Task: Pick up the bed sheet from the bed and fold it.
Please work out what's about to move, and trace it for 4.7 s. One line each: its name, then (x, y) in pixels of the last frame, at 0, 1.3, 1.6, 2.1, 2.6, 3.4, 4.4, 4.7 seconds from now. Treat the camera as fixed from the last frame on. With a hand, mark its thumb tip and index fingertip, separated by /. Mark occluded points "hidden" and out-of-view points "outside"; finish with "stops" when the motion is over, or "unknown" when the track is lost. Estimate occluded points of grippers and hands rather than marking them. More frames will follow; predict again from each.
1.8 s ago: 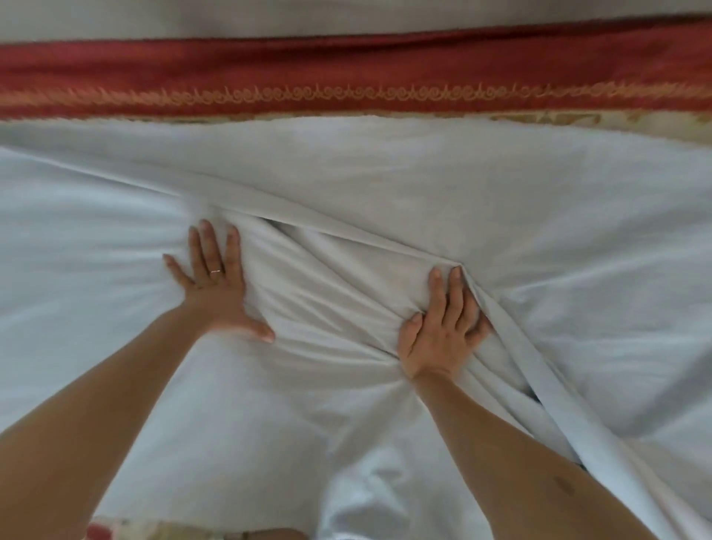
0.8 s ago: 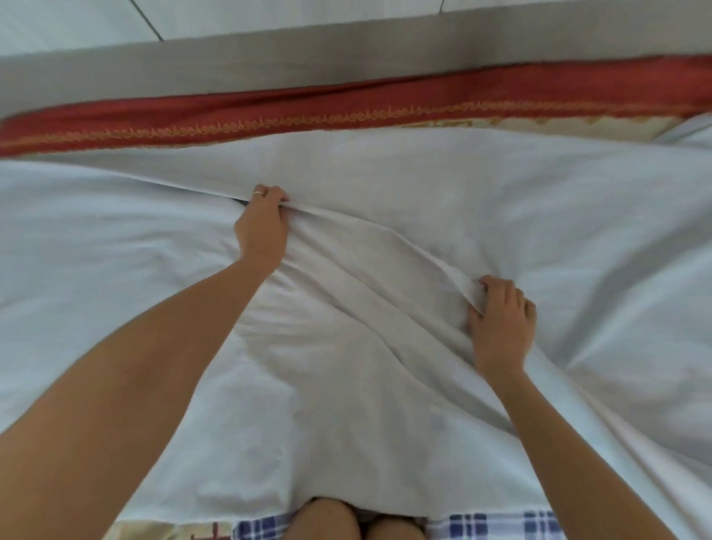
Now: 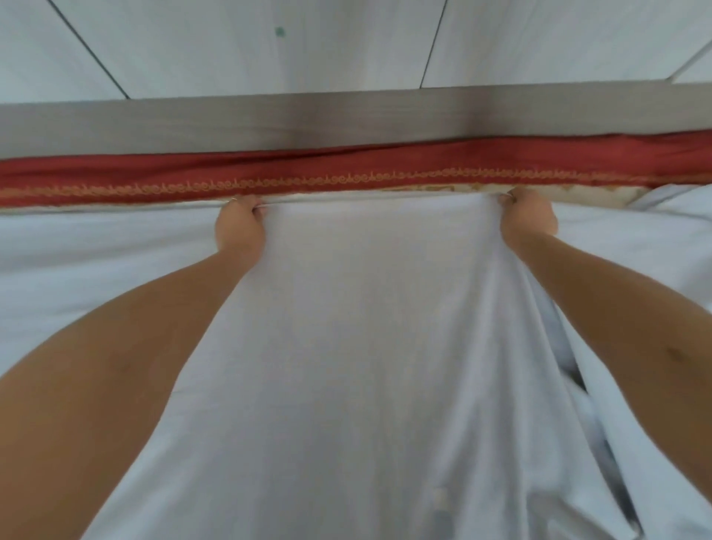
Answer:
pale grey bed sheet: (373, 367) (335, 331) (274, 331) (227, 331) (247, 322) (319, 374) (590, 394) (614, 386)
left hand: (250, 207)/(259, 205) (254, 199)/(257, 192) (252, 217)/(244, 194) (122, 212)/(70, 202) (215, 308)/(184, 285) (169, 358)/(156, 328) (655, 533)/(547, 403) outside/(554, 408)
right hand: (513, 194)/(510, 199) (311, 239)/(303, 210) (306, 223)/(312, 191) (306, 222)/(315, 189) (306, 222)/(314, 188) (324, 497)/(293, 458) outside outside

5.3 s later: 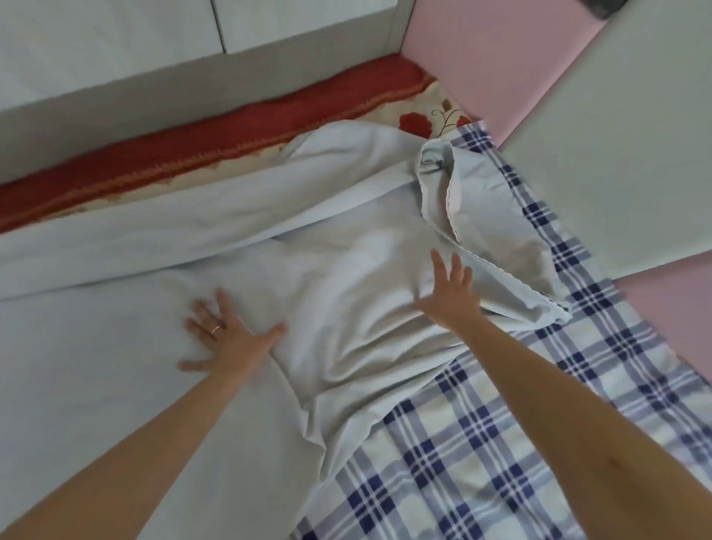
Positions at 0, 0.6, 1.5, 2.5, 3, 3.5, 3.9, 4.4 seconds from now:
pale grey bed sheet: (267, 312) (288, 273) (292, 268) (298, 258) (278, 267) (286, 307) (278, 286) (289, 278)
left hand: (295, 326)/(221, 288) (311, 292)/(211, 259) (312, 289)/(211, 258) (314, 281)/(207, 252) (309, 277)/(201, 256) (306, 280)/(202, 263) (310, 285)/(203, 256) (309, 285)/(202, 257)
right hand: (415, 298)/(435, 250) (383, 188)/(377, 160) (359, 183)/(382, 157) (376, 193)/(367, 166) (311, 177)/(295, 147) (372, 238)/(356, 226) (345, 101)/(339, 99) (362, 147)/(347, 102)

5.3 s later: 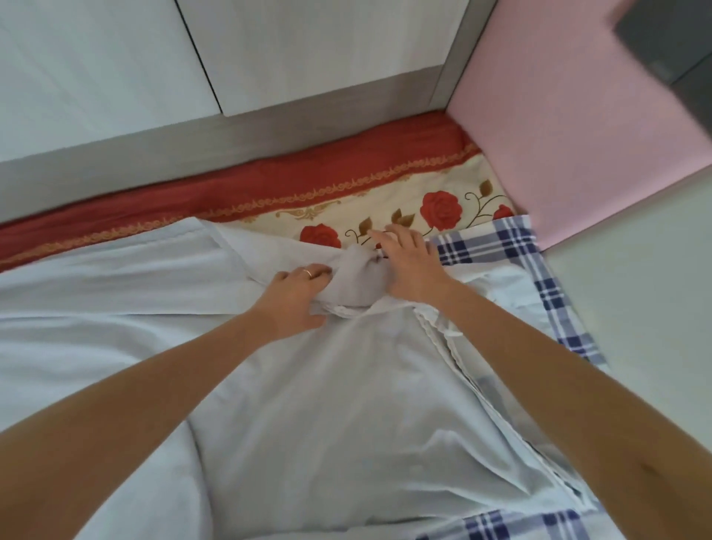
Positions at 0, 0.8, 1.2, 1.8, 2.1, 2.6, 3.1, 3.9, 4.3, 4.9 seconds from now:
pale grey bed sheet: (300, 384) (319, 346) (323, 341) (298, 360) (286, 351) (303, 328) (287, 311) (296, 308) (292, 334) (283, 339)
left hand: (326, 311)/(334, 269) (292, 222)/(319, 198) (277, 269)/(289, 234) (223, 247)/(219, 226) (180, 230)/(179, 230) (181, 223)/(180, 223) (184, 222)/(179, 220) (181, 220)/(177, 217) (209, 215)/(174, 191) (325, 432)/(347, 368)
right hand: (395, 280)/(373, 229) (451, 180)/(454, 181) (449, 170)/(466, 109) (384, 238)/(385, 231) (397, 196)/(409, 196) (402, 157)/(405, 157) (336, 177)/(358, 193) (350, 210)/(355, 178) (355, 209)/(364, 180) (469, 371)/(504, 336)

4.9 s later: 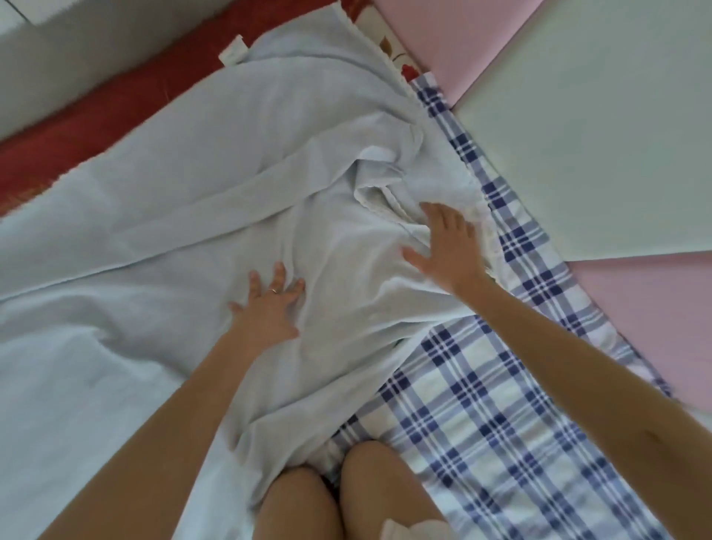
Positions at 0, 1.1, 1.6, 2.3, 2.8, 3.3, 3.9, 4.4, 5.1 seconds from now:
pale grey bed sheet: (228, 267) (232, 281) (253, 226) (233, 233) (229, 235) (246, 259) (248, 269) (270, 260) (271, 261)
left hand: (297, 330)/(300, 273) (111, 258)/(122, 239) (69, 189)/(76, 193) (61, 186)/(64, 182) (63, 186)/(61, 177) (97, 207)/(61, 179) (343, 414)/(311, 371) (370, 408)/(373, 392) (335, 367)/(274, 316)
right hand: (403, 241)/(428, 202) (347, 144)/(336, 125) (295, 12)/(291, 7) (290, 32)/(314, 32) (259, 33)/(266, 8) (431, 207)/(447, 180) (496, 261)/(500, 256) (521, 239)/(532, 228) (473, 269)/(489, 240)

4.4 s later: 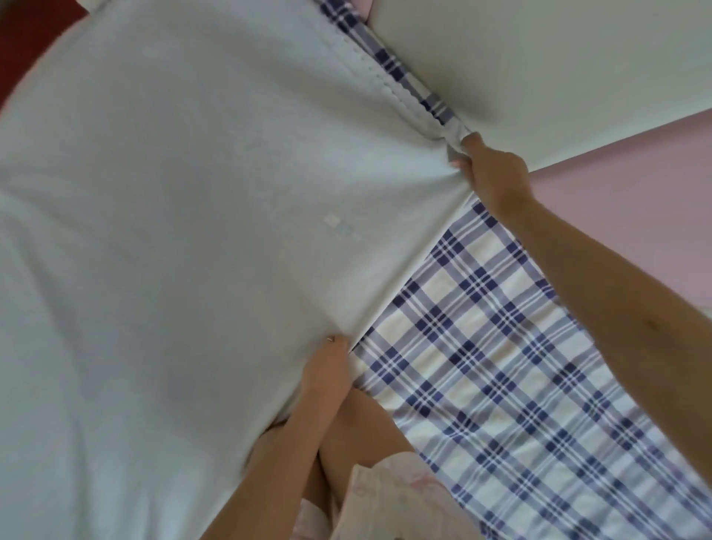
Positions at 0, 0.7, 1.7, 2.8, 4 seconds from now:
pale grey bed sheet: (195, 228) (198, 229) (210, 221) (195, 249) (192, 195)
left hand: (336, 357)/(339, 341) (293, 325)/(218, 286) (314, 329)/(213, 285) (162, 252)/(41, 271) (31, 120)/(11, 107)
right hand: (458, 156)/(470, 142) (417, 199)/(431, 165) (489, 169)/(484, 159) (269, 131)/(271, 81) (135, 32)/outside

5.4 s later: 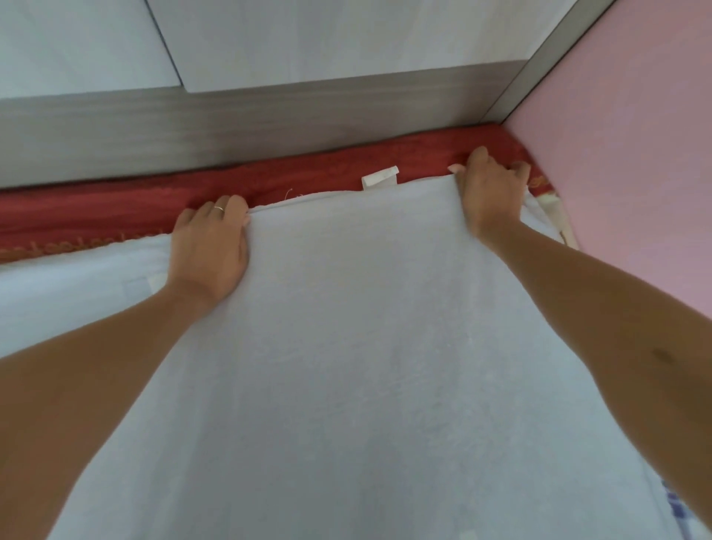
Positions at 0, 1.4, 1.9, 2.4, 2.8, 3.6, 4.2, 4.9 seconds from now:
pale grey bed sheet: (345, 362) (331, 378) (275, 420) (226, 490) (260, 504) (257, 532) outside outside
left hand: (236, 219)/(235, 218) (243, 215)/(237, 214) (219, 237)/(203, 218) outside/(246, 539) outside outside outside outside
right hand: (459, 159)/(481, 163) (359, 429)/(381, 372) (356, 427)/(379, 373) (363, 424)/(391, 374) outside outside outside outside

